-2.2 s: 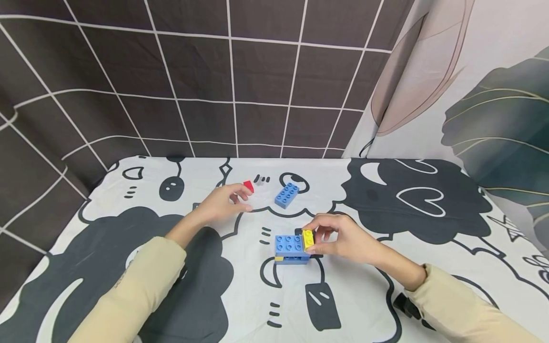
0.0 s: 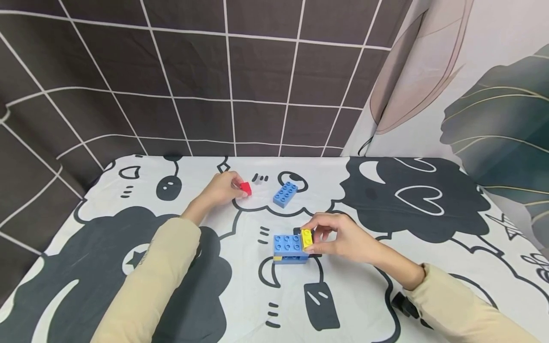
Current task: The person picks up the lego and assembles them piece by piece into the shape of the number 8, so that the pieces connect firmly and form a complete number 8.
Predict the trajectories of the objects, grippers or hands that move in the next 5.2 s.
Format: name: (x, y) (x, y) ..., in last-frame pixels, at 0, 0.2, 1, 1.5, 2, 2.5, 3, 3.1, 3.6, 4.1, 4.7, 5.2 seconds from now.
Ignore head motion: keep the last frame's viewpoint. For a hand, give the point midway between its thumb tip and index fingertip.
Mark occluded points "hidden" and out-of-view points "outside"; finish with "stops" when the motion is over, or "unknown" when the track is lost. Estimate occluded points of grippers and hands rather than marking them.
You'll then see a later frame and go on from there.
small red lego brick: (245, 189) (247, 191) (258, 207) (268, 222) (273, 233) (276, 236) stops
left hand: (246, 190) (248, 192) (263, 208) (273, 226) (280, 238) (283, 243) stops

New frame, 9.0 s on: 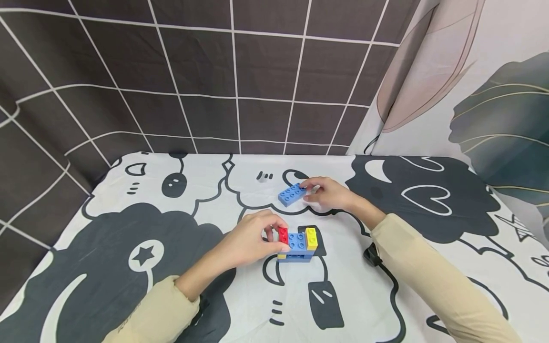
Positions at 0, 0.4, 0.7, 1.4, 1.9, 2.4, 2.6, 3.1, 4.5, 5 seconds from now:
long blue lego brick: (293, 194) (297, 197) (298, 197) (299, 198) (299, 198) (303, 200) (305, 200) (310, 199) (300, 232) (299, 232)
right hand: (306, 194) (313, 198) (312, 194) (310, 199) (311, 200) (315, 201) (316, 200) (323, 200) (314, 233) (314, 233)

